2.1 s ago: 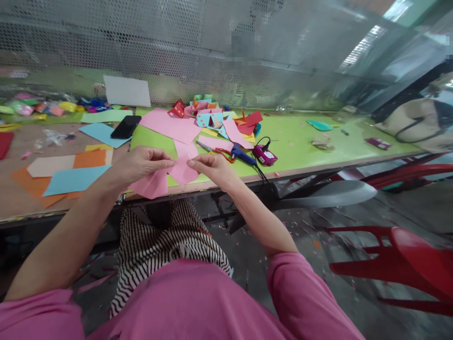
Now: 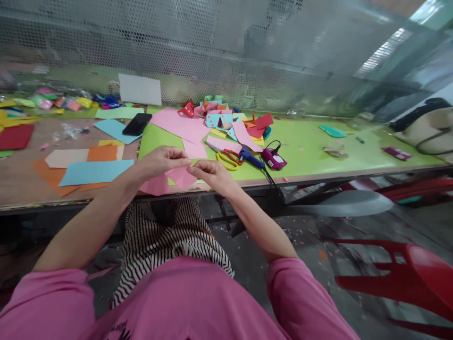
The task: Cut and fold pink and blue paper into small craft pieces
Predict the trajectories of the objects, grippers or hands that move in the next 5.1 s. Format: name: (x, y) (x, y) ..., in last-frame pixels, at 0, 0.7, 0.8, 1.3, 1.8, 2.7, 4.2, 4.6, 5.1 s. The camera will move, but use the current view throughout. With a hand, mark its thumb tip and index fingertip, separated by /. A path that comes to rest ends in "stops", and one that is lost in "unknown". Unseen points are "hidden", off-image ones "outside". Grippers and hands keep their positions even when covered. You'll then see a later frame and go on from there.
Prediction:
folded pink paper piece: (168, 178) (172, 165) (170, 166) (170, 157) (178, 145) (176, 159) (185, 159) (186, 157) (175, 164)
left hand: (192, 162)/(186, 167) (176, 157)/(174, 159) (177, 157)/(174, 161) (176, 153)/(172, 155) (171, 144)/(173, 144) (167, 162)/(171, 158) (185, 173)/(187, 172) (185, 178)/(186, 179) (164, 173)/(170, 170)
right hand: (186, 167)/(199, 178) (188, 150)/(190, 157) (186, 151)/(188, 158) (183, 153)/(192, 160) (191, 147)/(190, 148) (191, 168)/(186, 166) (188, 174)/(185, 174) (189, 176)/(189, 178) (178, 168)/(177, 172)

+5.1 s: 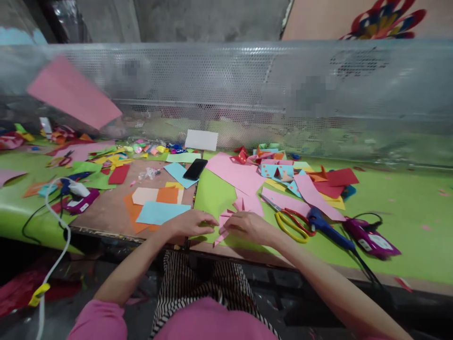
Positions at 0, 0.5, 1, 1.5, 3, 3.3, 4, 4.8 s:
folded pink paper piece: (226, 225) (220, 221) (220, 220) (217, 216) (223, 213) (226, 212) (229, 228) (229, 228)
large pink paper sheets: hidden hidden hidden hidden hidden (194, 165) (224, 179) (223, 183)
left hand: (213, 231)/(219, 228) (211, 230)/(217, 227) (212, 217)/(214, 218) (210, 213)/(211, 212) unknown
right hand: (228, 228)/(225, 230) (224, 224)/(222, 227) (224, 221)/(222, 227) (229, 215)/(225, 215) (227, 216)/(224, 220) (226, 219)/(223, 224) (246, 176)/(237, 183) unknown

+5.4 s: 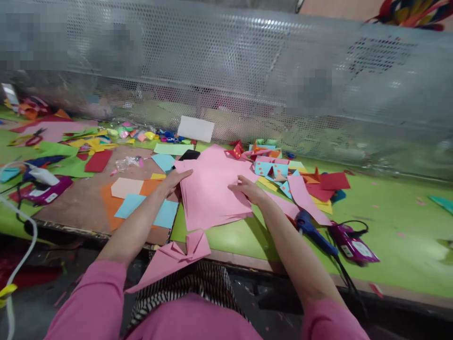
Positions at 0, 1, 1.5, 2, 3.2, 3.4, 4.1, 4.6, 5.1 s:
folded pink paper piece: (176, 257) (161, 270) (200, 226) (216, 221) (211, 218) stops
large pink paper sheets: (214, 192) (222, 180) (222, 179) (219, 163) stops
left hand: (195, 170)/(192, 168) (184, 168)/(184, 164) (208, 205)/(212, 192) (225, 180)/(223, 170) (207, 242)/(206, 234) (208, 236)/(206, 234) (211, 231)/(205, 233) (208, 233)/(208, 222) (210, 236)/(215, 226)
right hand: (228, 186)/(234, 179) (183, 280)/(176, 254) (230, 241)/(218, 230) (245, 237)/(236, 226) (221, 236)/(219, 237) (220, 232)/(220, 236) (218, 232)/(222, 234) (218, 231)/(222, 232) (220, 234)/(217, 231)

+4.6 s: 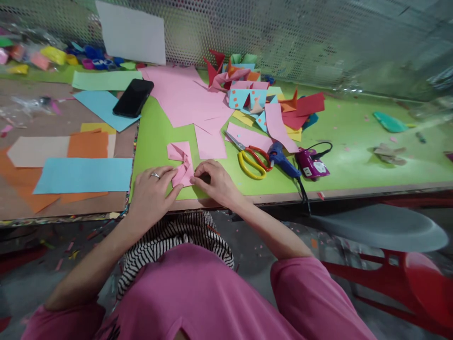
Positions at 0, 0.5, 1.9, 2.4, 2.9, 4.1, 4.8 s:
folded pink paper piece: (183, 166) (184, 164) (182, 161) (195, 160) (199, 164) (203, 157) (182, 128)
left hand: (179, 183)/(179, 171) (182, 185)/(188, 174) (178, 156)/(176, 154) (179, 138)/(169, 144) (176, 146)/(165, 152) (184, 159)/(174, 160) (153, 127)/(150, 134)
right hand: (191, 178)/(195, 178) (193, 181)/(190, 178) (180, 149)/(184, 155) (166, 125)/(188, 138) (166, 134)/(187, 140) (176, 138)/(183, 143) (204, 117)/(208, 125)

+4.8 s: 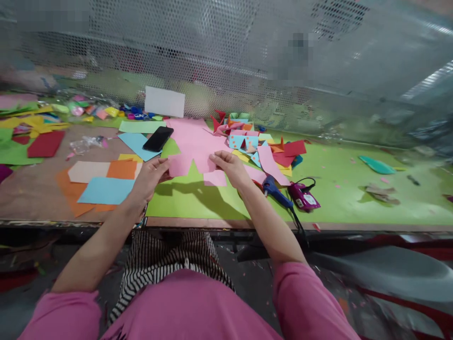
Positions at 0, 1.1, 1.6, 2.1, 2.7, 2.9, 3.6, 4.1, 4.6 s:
folded pink paper piece: (193, 161) (191, 164) (195, 163) (192, 166) (186, 164) (186, 164) (193, 177) (201, 181) (202, 201)
left hand: (174, 160)/(169, 164) (176, 154)/(172, 158) (179, 162)/(173, 162) (180, 157)/(174, 163) (168, 154)/(169, 160) (170, 151)/(171, 160) (184, 171)/(183, 167) (200, 183)/(199, 182) (191, 211)/(195, 208)
right hand: (209, 156)/(211, 160) (204, 155)/(206, 161) (207, 155)/(211, 163) (204, 158)/(207, 165) (210, 151)/(206, 161) (202, 160)/(205, 163) (204, 170)/(204, 170) (199, 184)/(200, 184) (206, 209)/(205, 202)

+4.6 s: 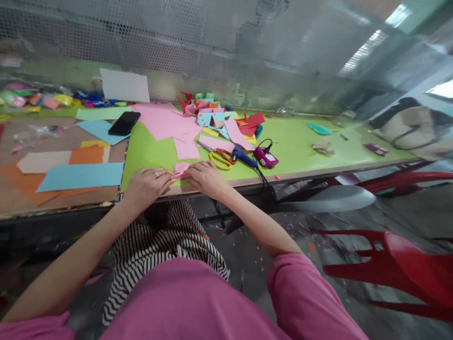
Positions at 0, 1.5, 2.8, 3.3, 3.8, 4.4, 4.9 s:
folded pink paper piece: (179, 171) (172, 174) (171, 174) (172, 176) (172, 176) (172, 176) (169, 174)
left hand: (169, 179)/(173, 179) (168, 182)/(169, 181) (183, 202)/(174, 180) (170, 194)/(163, 176) (155, 179)/(155, 181) (156, 180)/(157, 175) (156, 180)/(160, 176)
right hand: (184, 178)/(182, 173) (187, 177)/(179, 178) (181, 186)/(178, 179) (180, 188)/(175, 181) (180, 188)/(176, 180) (178, 186)/(175, 176) (171, 188)/(169, 180)

